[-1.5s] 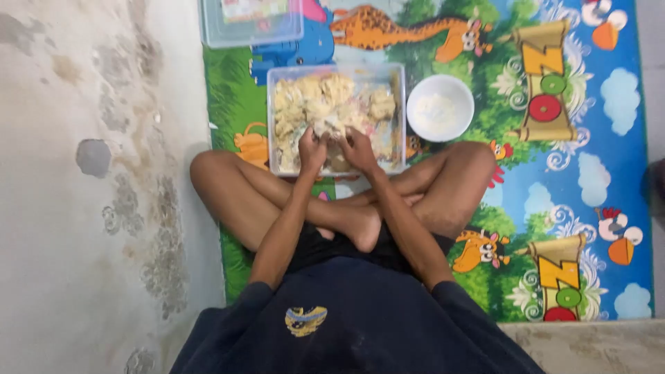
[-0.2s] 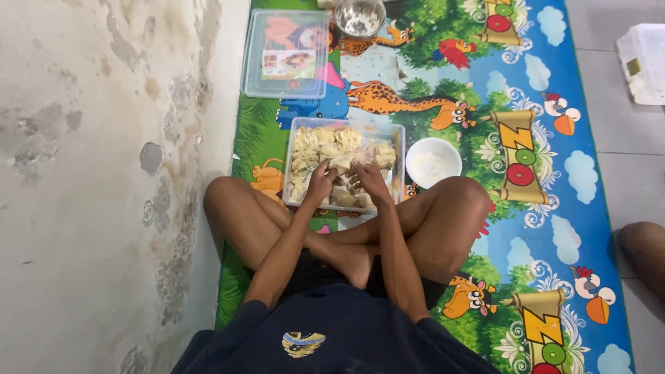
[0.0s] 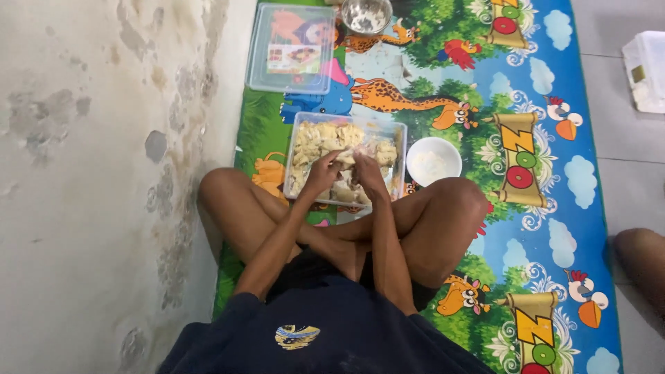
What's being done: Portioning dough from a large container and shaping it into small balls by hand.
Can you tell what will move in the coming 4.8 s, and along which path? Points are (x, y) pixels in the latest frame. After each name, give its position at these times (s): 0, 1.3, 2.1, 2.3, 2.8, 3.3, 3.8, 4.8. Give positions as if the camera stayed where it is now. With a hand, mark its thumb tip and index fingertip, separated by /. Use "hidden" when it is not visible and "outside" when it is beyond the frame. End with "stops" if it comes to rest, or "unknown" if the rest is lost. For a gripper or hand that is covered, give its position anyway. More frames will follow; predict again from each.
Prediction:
small piece of pale dough: (346, 159) (355, 151) (342, 138) (340, 132) (345, 134) (348, 126) (346, 137) (344, 146)
left hand: (338, 161)/(345, 151) (344, 148)/(348, 151) (333, 132)/(341, 141) (340, 138)/(340, 133) (341, 132)/(339, 144) (349, 143)/(347, 132) (336, 136)/(342, 138) (338, 143)/(343, 147)
right hand: (357, 153)/(351, 163) (352, 164)/(362, 153) (339, 143)/(353, 143) (344, 129)/(354, 141) (342, 146)/(358, 148) (345, 131)/(352, 157) (338, 142)/(353, 136) (338, 150)/(358, 160)

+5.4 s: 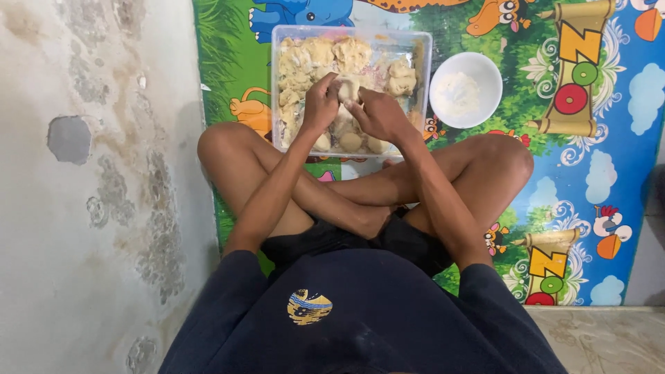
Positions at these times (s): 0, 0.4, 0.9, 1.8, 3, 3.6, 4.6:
small piece of pale dough: (348, 90) (365, 89) (357, 90) (354, 91) (352, 93) (353, 95) (347, 96)
left hand: (330, 81)/(340, 74) (351, 94)/(356, 67) (338, 84)/(353, 76) (339, 81)/(350, 75) (341, 82)/(353, 78) stops
right hand: (351, 100)/(361, 107) (355, 95)/(373, 113) (352, 102)/(359, 126) (354, 100)/(358, 109) (356, 106)/(353, 91) (362, 98)/(352, 92) (359, 93)/(338, 90)

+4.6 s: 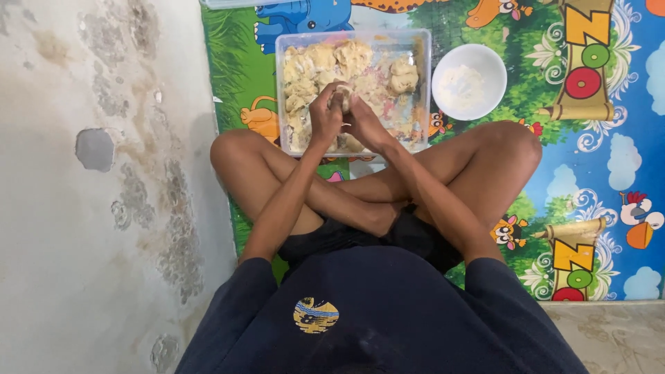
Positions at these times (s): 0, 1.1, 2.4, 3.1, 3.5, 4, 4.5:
small piece of pale dough: (343, 99) (363, 94) (362, 98) (350, 103) (344, 105) (360, 103) (348, 93)
left hand: (336, 90)/(348, 82) (352, 107)/(344, 68) (338, 85)/(360, 85) (357, 101)/(360, 86) (337, 90)/(346, 92) (347, 92)/(360, 105) (339, 89)/(347, 79)
right hand: (354, 94)/(335, 94) (352, 99)/(353, 105) (357, 87)/(349, 86) (357, 91)/(344, 91) (344, 100)/(339, 80) (352, 91)/(342, 97) (352, 95)/(344, 71)

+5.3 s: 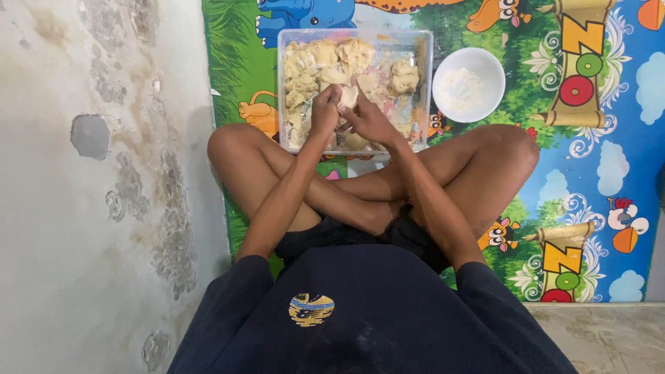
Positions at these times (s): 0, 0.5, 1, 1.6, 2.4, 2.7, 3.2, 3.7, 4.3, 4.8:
left hand: (336, 88)/(347, 88) (348, 93)/(342, 78) (348, 93)/(362, 83) (349, 92)/(352, 84) (366, 97)/(367, 91) (345, 95)/(352, 89) (346, 86)/(353, 82) (344, 87)/(349, 81) stops
right hand: (345, 109)/(351, 77) (359, 93)/(359, 76) (355, 96)/(353, 80) (354, 105)/(360, 73) (362, 120)/(367, 68) (459, 92)/(460, 78) (462, 110)/(468, 60) (470, 93)/(465, 93) (461, 105)/(458, 93) (457, 102)/(452, 99)

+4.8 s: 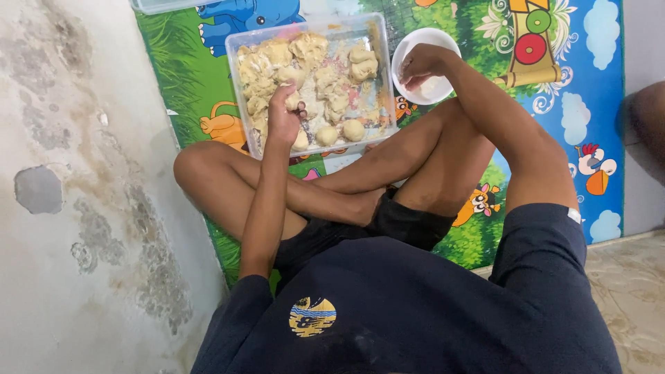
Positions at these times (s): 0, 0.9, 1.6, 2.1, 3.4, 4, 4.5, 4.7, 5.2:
small piece of pale dough: (292, 100) (291, 99) (305, 102) (298, 103) (310, 104) stops
left hand: (289, 88)/(293, 80) (288, 87)/(291, 79) (300, 93)/(307, 89) (286, 90)/(302, 85) (292, 87)/(314, 87) (305, 93)/(315, 90) (302, 90)/(309, 82) stops
right hand: (407, 84)/(402, 81) (407, 79)/(424, 88) (430, 57)/(446, 71) (425, 59)/(439, 73) (299, 92)/(298, 87) (316, 84)/(305, 82) (323, 91)/(313, 77) (339, 87)/(334, 69) (318, 97)/(314, 91)

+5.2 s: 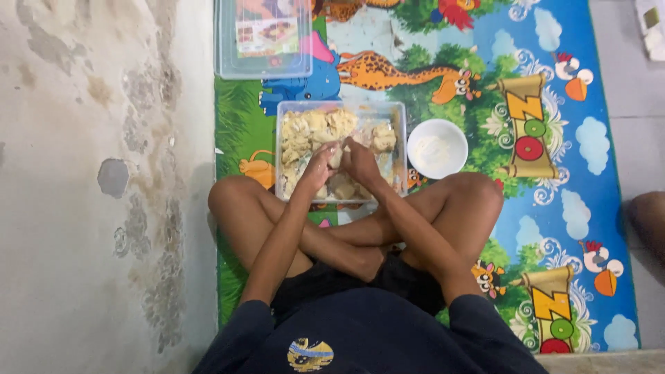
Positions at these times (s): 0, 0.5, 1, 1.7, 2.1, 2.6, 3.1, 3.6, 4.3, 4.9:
small piece of pale dough: (336, 156) (335, 160) (325, 151) (342, 151) (327, 141) (333, 149) (343, 145) (345, 156) (335, 156) (340, 153)
left hand: (334, 144)/(337, 141) (336, 146)/(336, 144) (319, 144)/(309, 145) (340, 153)/(341, 162) (327, 141)/(333, 144) (329, 146)/(337, 131) (337, 148)/(339, 144) (338, 152)/(348, 143) (332, 149)/(335, 150) (343, 150)/(338, 142)
right hand: (346, 153)/(343, 148) (343, 165)/(346, 149) (333, 164)/(343, 137) (342, 154)/(356, 159) (342, 147)/(344, 160) (336, 145)/(347, 166) (347, 140)/(347, 158) (336, 156)/(339, 175) (338, 154)/(331, 170) (344, 152)/(338, 164)

